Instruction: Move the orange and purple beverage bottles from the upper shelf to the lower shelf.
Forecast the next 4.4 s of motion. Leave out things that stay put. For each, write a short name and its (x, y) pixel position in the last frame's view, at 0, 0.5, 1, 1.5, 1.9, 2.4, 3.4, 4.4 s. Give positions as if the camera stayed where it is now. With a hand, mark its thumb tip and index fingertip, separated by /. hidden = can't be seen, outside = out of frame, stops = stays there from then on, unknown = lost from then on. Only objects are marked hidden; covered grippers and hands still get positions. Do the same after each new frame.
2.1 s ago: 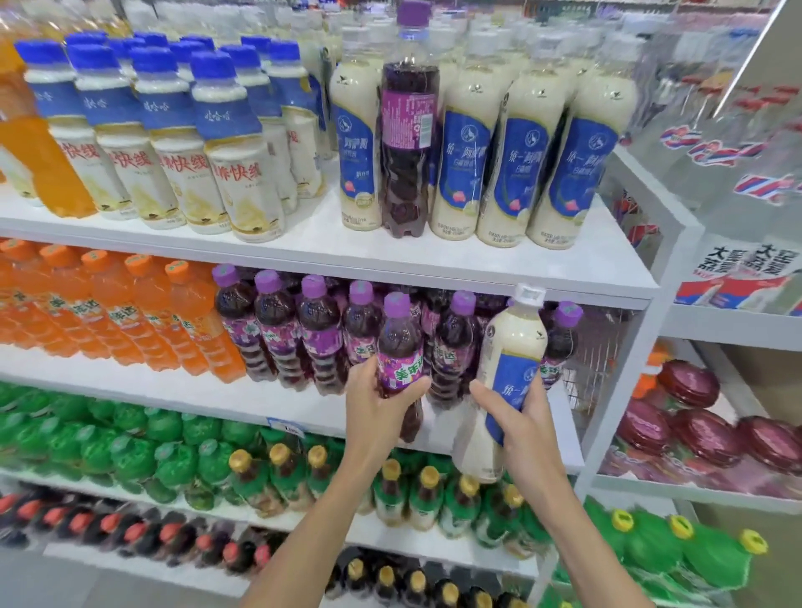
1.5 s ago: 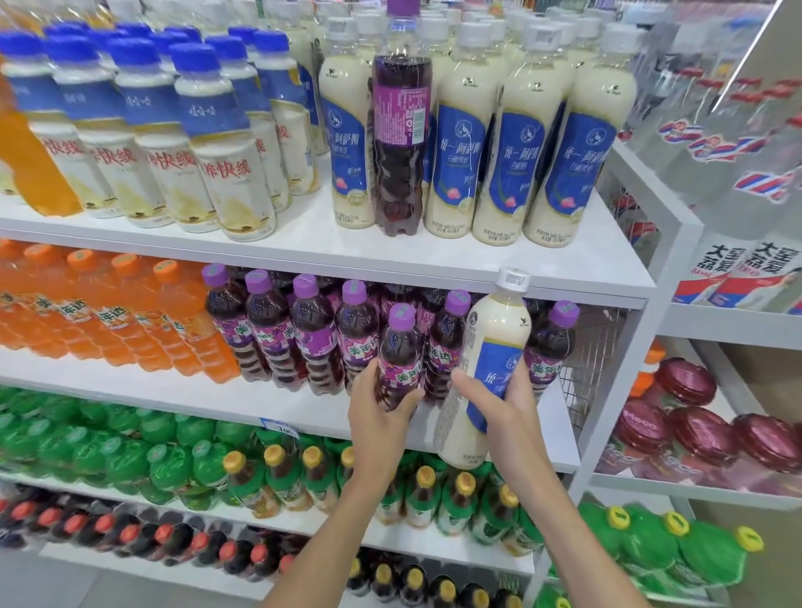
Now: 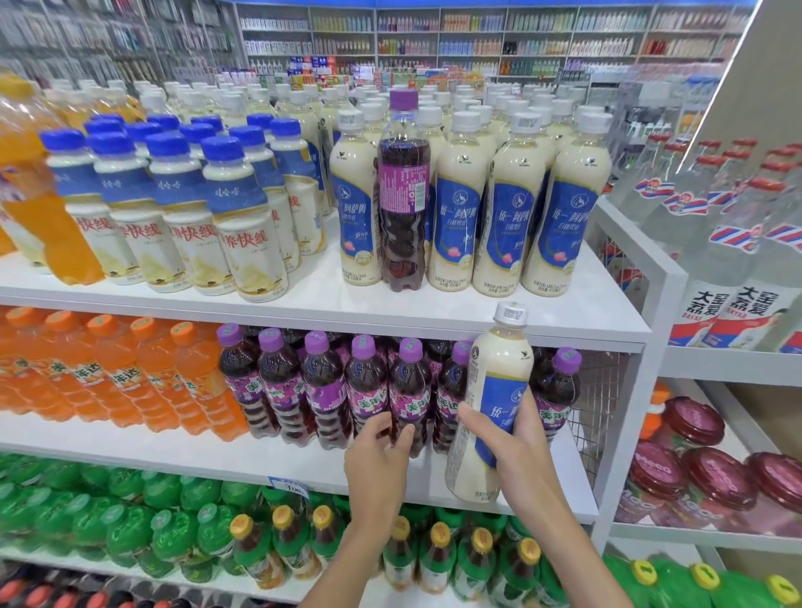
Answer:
cream milk tea bottle with blue label: (491, 404) (491, 379) (505, 372) (509, 367) (522, 351) (469, 293) (393, 217) (404, 210)
purple grape soda bottle: (403, 192) (403, 192) (408, 194) (420, 198) (395, 213) (339, 273) (277, 304) (297, 320)
left hand: (409, 421)/(388, 408) (393, 246)/(374, 221) (432, 144)/(381, 116) (456, 201)/(418, 192) (433, 208)/(409, 202) (369, 268)/(356, 272) (275, 300)/(289, 300) (298, 318)/(310, 319)
right hand: (460, 409)/(474, 381) (452, 381)/(475, 348) (475, 377)/(489, 334) (478, 372)/(492, 331) (485, 357)/(497, 328) (429, 294)/(446, 274) (364, 221)/(393, 219) (382, 246)/(419, 228)

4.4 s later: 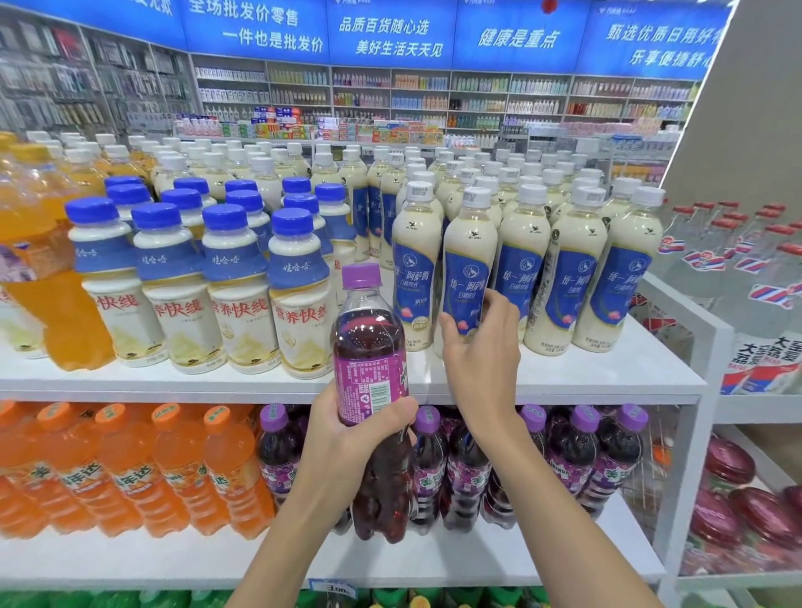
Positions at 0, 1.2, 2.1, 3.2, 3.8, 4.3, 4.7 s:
purple grape soda bottle: (372, 401) (358, 479) outside (683, 516) (685, 508) (683, 504) (676, 489)
left hand: (414, 411)/(398, 403) (403, 494)/(387, 468) outside (705, 527)/(669, 505) (694, 540)/(644, 495) (637, 567)/(602, 521) (617, 578)/(585, 535)
right hand: (446, 313)/(482, 293) (450, 380)/(469, 351) outside/(645, 575) (715, 551)/(707, 522) (690, 562)/(687, 516) (650, 533)/(663, 509) (644, 519)/(673, 502)

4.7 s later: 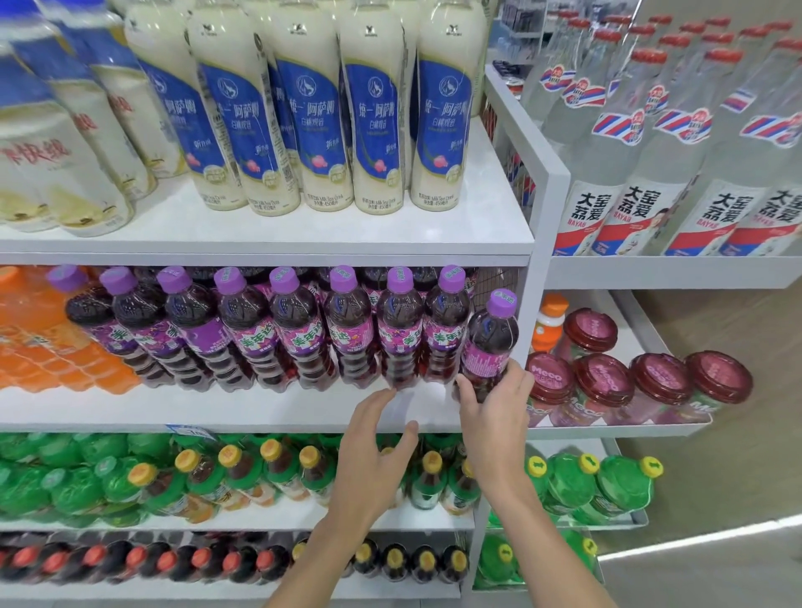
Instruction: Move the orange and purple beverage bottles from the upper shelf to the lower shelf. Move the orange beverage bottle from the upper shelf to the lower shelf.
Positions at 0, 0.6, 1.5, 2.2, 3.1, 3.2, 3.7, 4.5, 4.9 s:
left hand: (413, 423)/(398, 389) (413, 431)/(397, 396) (350, 490)/(334, 446) outside outside outside outside outside outside
right hand: (462, 376)/(499, 363) (463, 373)/(495, 364) (399, 463)/(424, 427) outside/(241, 585) outside outside outside outside outside

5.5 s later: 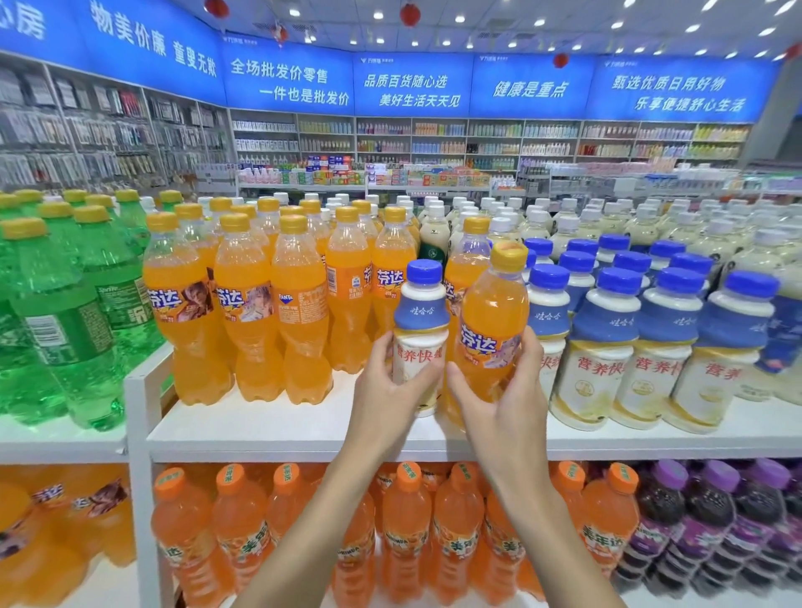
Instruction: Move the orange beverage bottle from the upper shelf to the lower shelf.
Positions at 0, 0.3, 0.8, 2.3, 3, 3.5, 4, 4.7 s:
orange Fanta bottle with yellow cap: (486, 338) (514, 357) (494, 398) (355, 303) (354, 295) stops
orange Fanta bottle with yellow cap: (462, 286) (462, 286) (462, 286) (462, 286) (462, 286) (456, 307) (430, 313) (405, 306)
white drink bottle with blue cap: (421, 338) (420, 340) (392, 402) (309, 406) (342, 409) (355, 406) (353, 407) (358, 412)
left hand: (440, 364)/(411, 333) (445, 367)/(424, 344) (423, 424)/(405, 401) (341, 431)/(328, 399) (375, 439)/(360, 405) (386, 433)/(370, 399) stops
right hand: (450, 364)/(509, 319) (474, 379)/(519, 327) (459, 409)/(488, 349) (339, 344)/(374, 309) (449, 315)/(487, 284) (425, 322)/(478, 302) (411, 347)/(439, 311) (394, 342)/(408, 309)

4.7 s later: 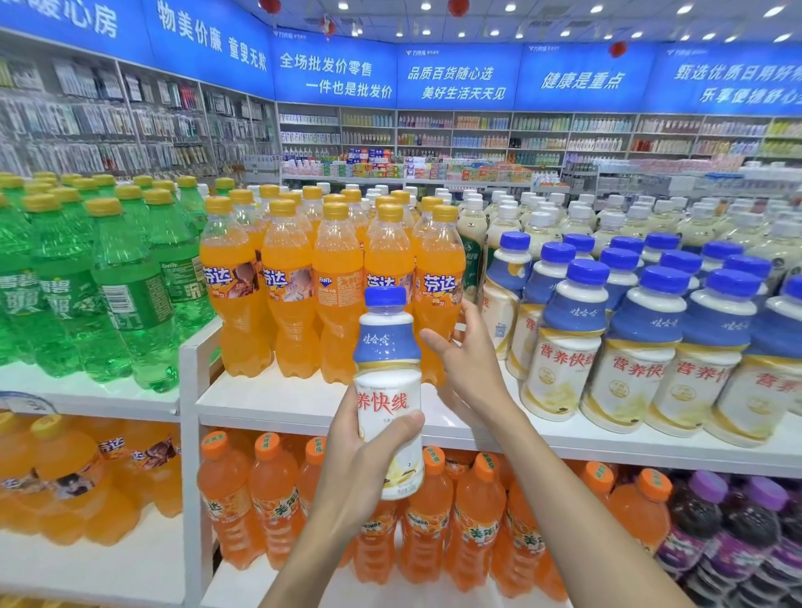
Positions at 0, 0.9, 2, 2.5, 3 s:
white drink bottle with blue cap: (388, 392) (435, 416) (515, 338) (510, 326) (513, 327)
left hand: (416, 418)/(400, 386) (471, 451)/(452, 411) (562, 365)/(508, 331) (543, 368)/(509, 330) (549, 375)/(505, 335)
right hand: (426, 330)/(442, 299) (483, 393)/(493, 360) (626, 483)/(619, 443) (609, 474)/(604, 438) (608, 488)/(602, 449)

